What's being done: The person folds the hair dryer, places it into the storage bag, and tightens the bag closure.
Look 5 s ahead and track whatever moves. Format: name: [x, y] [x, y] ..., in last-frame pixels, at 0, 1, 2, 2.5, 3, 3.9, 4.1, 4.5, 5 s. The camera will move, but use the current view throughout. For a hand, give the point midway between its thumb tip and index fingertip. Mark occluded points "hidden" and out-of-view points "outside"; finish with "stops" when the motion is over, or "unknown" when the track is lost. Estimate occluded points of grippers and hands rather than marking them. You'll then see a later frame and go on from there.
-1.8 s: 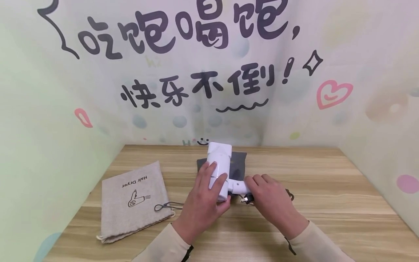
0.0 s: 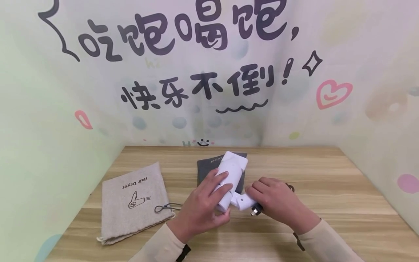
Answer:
white folding hair dryer: [232, 185] [233, 186] [235, 191] [235, 194] [235, 196] [238, 200] stops
left hand: [229, 197] [228, 199] [227, 205] [226, 207] [226, 209] [227, 215] [228, 217] stops
right hand: [251, 193] [252, 192] [250, 197] [249, 200] [248, 202] [247, 208] stops

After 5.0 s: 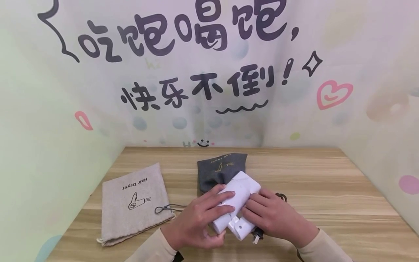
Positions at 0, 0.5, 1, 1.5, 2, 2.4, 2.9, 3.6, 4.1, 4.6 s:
white folding hair dryer: [240, 204] [238, 205] [240, 206] [240, 206] [238, 202] [235, 204] [235, 204] [233, 204] [231, 203] [231, 201]
left hand: [227, 220] [227, 223] [228, 223] [229, 224] [225, 216] [223, 217] [222, 217] [213, 213] [197, 207] [149, 206]
right hand: [245, 209] [245, 210] [244, 211] [245, 211] [244, 208] [245, 216] [244, 216] stops

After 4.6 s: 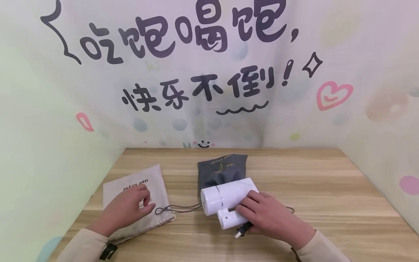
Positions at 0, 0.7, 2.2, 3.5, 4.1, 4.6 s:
white folding hair dryer: [231, 202] [231, 202] [223, 208] [183, 217] [172, 212] [171, 212]
left hand: [150, 207] [145, 226] [142, 208] [149, 208] [149, 205] [146, 202]
right hand: [242, 219] [242, 219] [234, 221] [197, 231] [185, 226] [181, 226]

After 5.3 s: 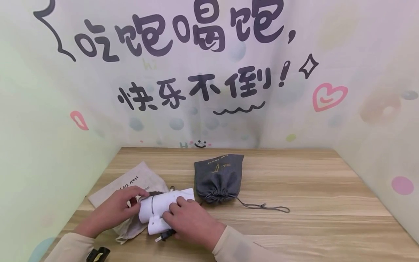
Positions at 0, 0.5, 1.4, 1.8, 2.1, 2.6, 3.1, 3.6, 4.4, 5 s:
beige drawstring bag: [129, 199] [130, 198] [134, 198] [137, 198] [138, 199] [138, 199] stops
left hand: [144, 201] [150, 201] [159, 201] [162, 202] [162, 203] [160, 206] [160, 201] [160, 202] [160, 202] [163, 221]
right hand: [172, 225] [172, 223] [170, 223] [171, 221] [170, 219] [168, 216] [164, 217] [170, 215] [176, 200] [175, 199]

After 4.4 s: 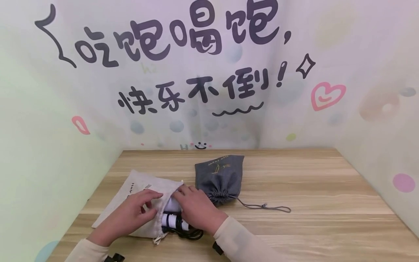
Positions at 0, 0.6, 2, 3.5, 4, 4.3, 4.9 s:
white folding hair dryer: [172, 209] [174, 210] [176, 214] [181, 210] [187, 205] [193, 203] [198, 200]
beige drawstring bag: [139, 204] [140, 204] [137, 204] [172, 177] [182, 174] [187, 172] [193, 170]
dark gray drawstring bag: [219, 179] [219, 179] [219, 179] [221, 178] [227, 178] [231, 176] [236, 176]
left hand: [160, 204] [164, 223] [162, 222] [164, 205] [174, 197] [180, 195] [185, 193]
right hand: [177, 201] [176, 200] [171, 197] [183, 192] [192, 187] [197, 185] [203, 184]

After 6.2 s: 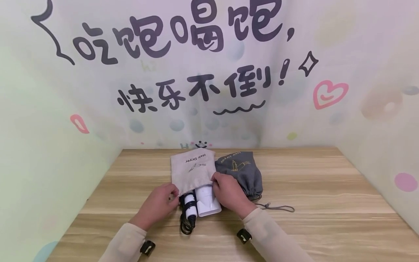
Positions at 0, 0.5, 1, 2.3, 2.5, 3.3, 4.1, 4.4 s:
beige drawstring bag: [193, 170] [192, 170] [191, 171] [192, 172] [192, 173] [193, 178] stops
left hand: [177, 198] [177, 199] [188, 213] [186, 209] [185, 208] [177, 203] [169, 210] [166, 204]
right hand: [212, 182] [212, 184] [210, 199] [213, 192] [213, 190] [216, 188] [221, 190] [227, 187]

